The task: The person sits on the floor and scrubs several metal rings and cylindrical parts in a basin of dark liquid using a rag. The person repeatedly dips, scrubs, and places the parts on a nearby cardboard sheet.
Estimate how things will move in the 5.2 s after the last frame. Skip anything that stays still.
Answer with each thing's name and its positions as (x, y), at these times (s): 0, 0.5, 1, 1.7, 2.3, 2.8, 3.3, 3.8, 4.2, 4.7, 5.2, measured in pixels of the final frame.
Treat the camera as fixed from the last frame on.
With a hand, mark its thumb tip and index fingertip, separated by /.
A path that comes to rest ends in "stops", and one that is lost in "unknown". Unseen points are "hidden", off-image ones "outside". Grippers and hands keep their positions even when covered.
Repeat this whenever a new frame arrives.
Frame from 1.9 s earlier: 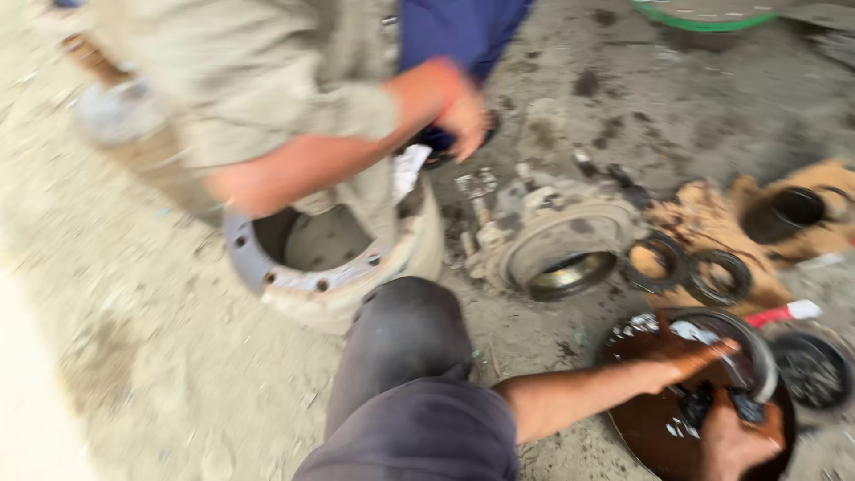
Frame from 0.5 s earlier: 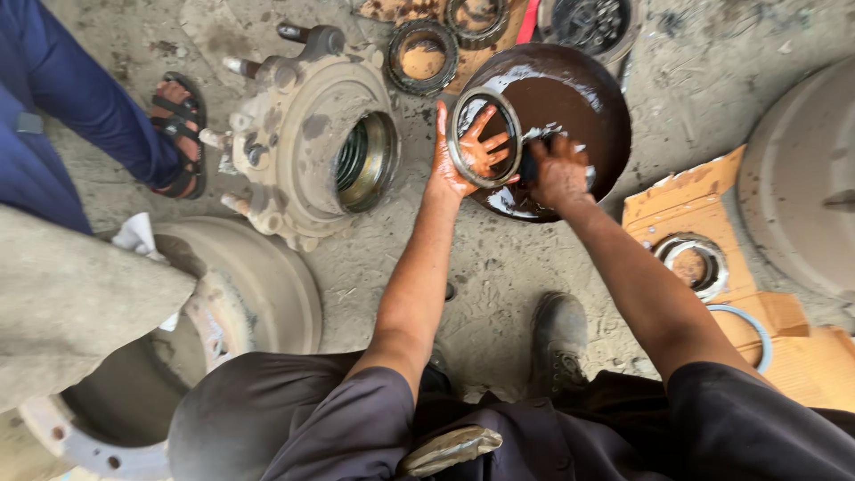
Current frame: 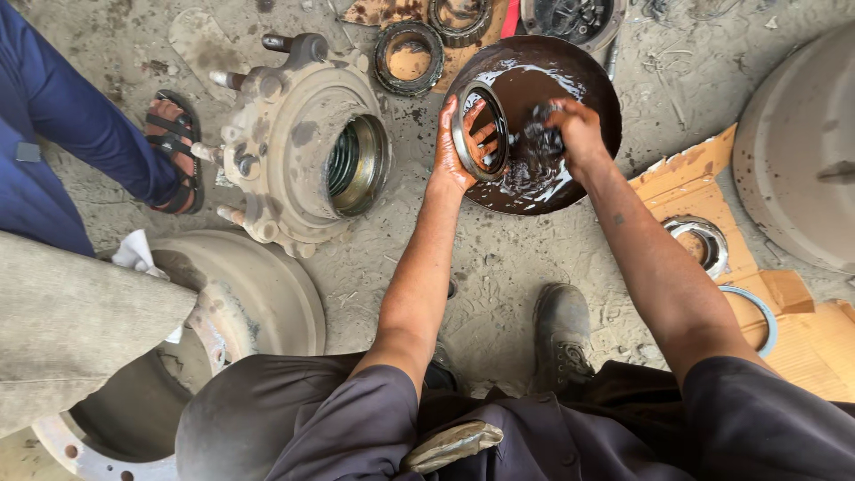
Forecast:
large steel ring: (481, 131) (485, 124) (487, 117) (504, 123) (504, 116) (506, 113) (542, 111) (672, 139) (809, 329) (759, 361) (714, 342)
dark wet rag: (542, 132) (500, 148) (531, 125) (526, 123) (524, 175) (524, 175) (524, 175) (524, 175) (524, 175) (524, 175) (534, 158)
left hand: (450, 101)/(485, 101) (462, 87)/(485, 102) (460, 81)/(498, 88) (507, 87)/(517, 84) (527, 108)/(499, 77) (501, 108)/(473, 66) (494, 103)/(499, 93) (554, 122)/(546, 114) (553, 130)/(546, 121) (564, 138)/(555, 123) (530, 169)/(534, 134)
right hand: (551, 119)/(549, 101) (502, 158)/(494, 138) (537, 127)/(541, 101) (530, 120)/(544, 110) (527, 122)/(525, 134) (541, 111)/(542, 119) (584, 111)/(590, 121) (755, 158)/(752, 173) (839, 383)/(827, 376) (770, 404)/(757, 400) (757, 339)/(754, 342)

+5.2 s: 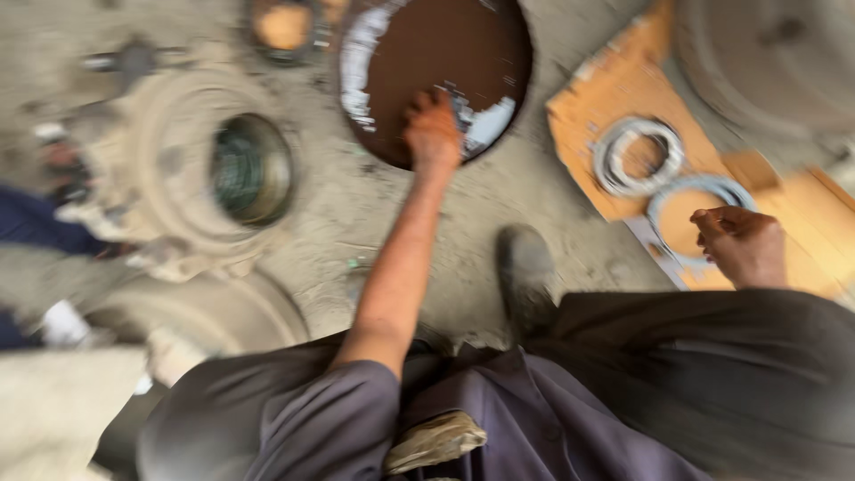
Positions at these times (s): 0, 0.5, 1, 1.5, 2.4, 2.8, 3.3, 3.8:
dark wet rag: (449, 114) (396, 115) (412, 143) (422, 136) (447, 87) (449, 112) (465, 135) (477, 142)
left hand: (445, 128)/(435, 91) (400, 124)/(377, 111) (408, 152)/(390, 134) (425, 138)/(427, 137) (423, 63)/(432, 73) (433, 82)/(435, 81) (445, 116)/(437, 101) (463, 144)/(460, 137)
right hand: (698, 213)/(696, 216) (461, 111)/(445, 101) (432, 131)/(412, 116) (466, 138)/(464, 127) (444, 65)/(433, 84) (456, 93)/(431, 97) (461, 110)/(442, 115) (468, 123)/(470, 123)

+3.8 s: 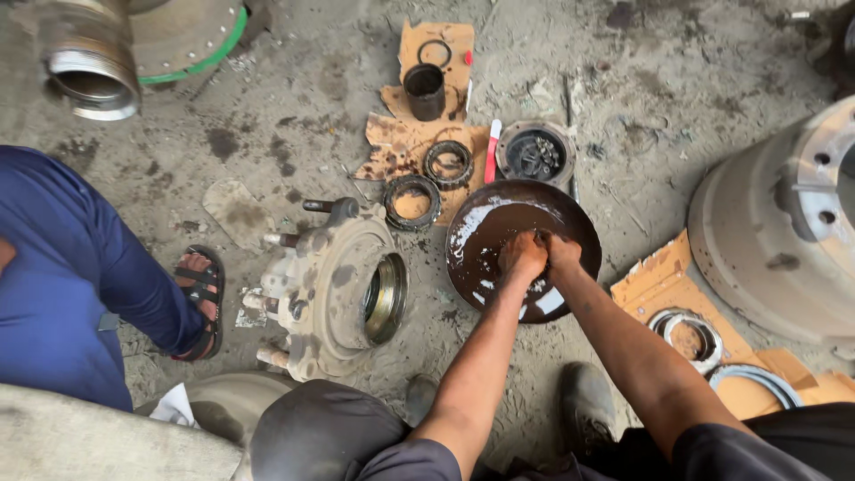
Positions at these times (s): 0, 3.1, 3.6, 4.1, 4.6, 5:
dark wet rag: (541, 249) (484, 247) (505, 228) (497, 233) (522, 196) (489, 200)
bunch of thin metal shim rings: (434, 53) hidden (462, 187) (472, 201) (486, 206) hidden
right hand: (541, 226)/(541, 227) (479, 259)/(487, 240) (493, 249)/(487, 212) (506, 256)/(501, 222) (511, 198)/(510, 185) (490, 213)/(494, 195)

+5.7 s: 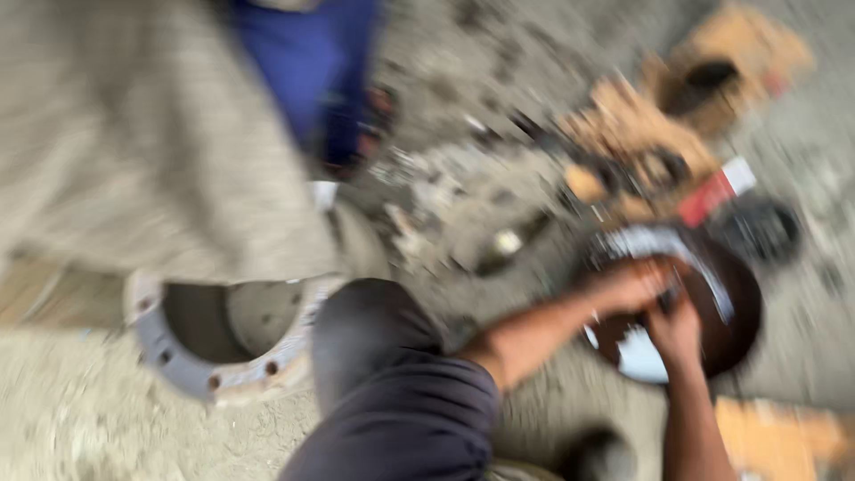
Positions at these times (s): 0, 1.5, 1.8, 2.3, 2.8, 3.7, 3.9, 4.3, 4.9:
dark wet rag: (668, 294) (677, 285) (676, 287) (658, 291) (646, 300) (639, 303) (646, 299) (654, 311) (643, 286)
bunch of thin metal shim rings: hidden (655, 268) (658, 274) (648, 272) (652, 274) (622, 246) (618, 262) (629, 265) (621, 275)
left hand: (676, 280)/(691, 269) (643, 260)/(655, 251) (657, 265)/(656, 276) (638, 250)/(646, 256) (632, 257)/(639, 259) (643, 248)/(615, 226) (633, 244)/(632, 236) (620, 228)/(653, 243) (624, 255)/(637, 267)
right hand: (648, 298)/(665, 278) (673, 297)/(681, 283) (674, 297)/(678, 284) (663, 291)/(661, 287) (659, 292)/(658, 289) (637, 299)/(650, 299) (623, 311)/(669, 298) (623, 330)/(657, 293) (649, 287)/(660, 275)

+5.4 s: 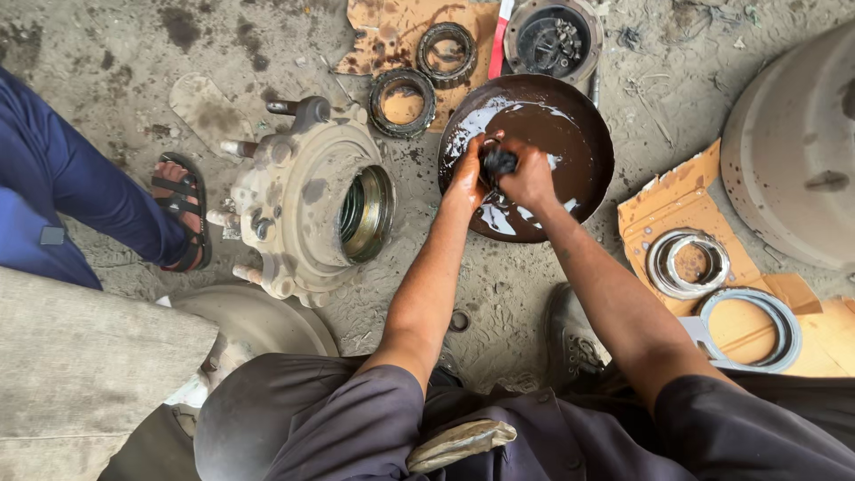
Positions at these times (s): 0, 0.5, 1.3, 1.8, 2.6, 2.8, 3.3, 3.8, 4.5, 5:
dark wet rag: (498, 162) (519, 156) (504, 180) (513, 171) (513, 182) (501, 187) (502, 174) (514, 173) (526, 181) (522, 178)
bunch of thin metal shim rings: (488, 158) hidden hidden hidden (495, 154) (494, 149) hidden hidden (487, 166) (495, 174)
left hand: (470, 137)/(489, 138) (496, 141)/(501, 143) (494, 140)/(505, 147) (503, 138)/(506, 149) (490, 127)/(501, 137) (493, 128)/(501, 136) (494, 142)/(503, 147) (502, 144)/(504, 154) (482, 133)/(495, 146) (494, 146)/(499, 156)
right hand: (504, 172)/(501, 152) (512, 159)/(525, 149) (501, 185)/(495, 168) (511, 161)/(524, 154) (511, 201)/(519, 159) (516, 209)/(510, 172) (509, 155)/(508, 152) (511, 171)/(520, 153) (519, 189)/(535, 165) (519, 172)/(524, 164)

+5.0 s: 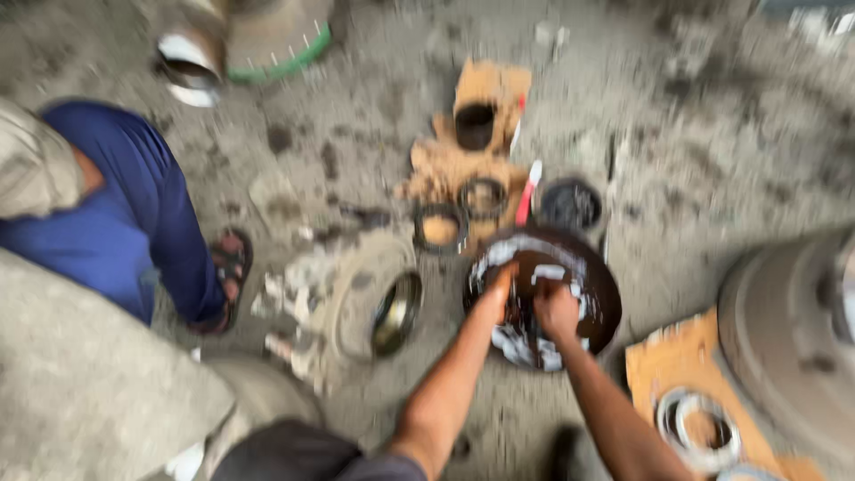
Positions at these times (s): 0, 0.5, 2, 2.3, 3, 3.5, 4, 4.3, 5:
dark wet rag: (541, 291) (544, 313) stops
bunch of thin metal shim rings: (516, 288) (523, 296) (524, 268) (528, 268) (550, 278) (553, 277) (529, 262) (524, 266) (526, 272)
left hand: (517, 264)/(520, 274) (528, 269)/(520, 274) (509, 268)/(507, 262) (518, 268)/(518, 264) (529, 274)/(527, 269) (530, 272)/(527, 268) (518, 272)/(521, 264) (510, 261)/(507, 257) (512, 264)/(514, 261)
right hand: (537, 289)/(542, 284) (536, 280)/(530, 281) (552, 271)/(553, 267) (562, 275)/(557, 268) (575, 279)/(573, 273) (579, 280)/(580, 273) (568, 271)/(562, 260) (552, 272)/(553, 265) (548, 277)/(549, 270)

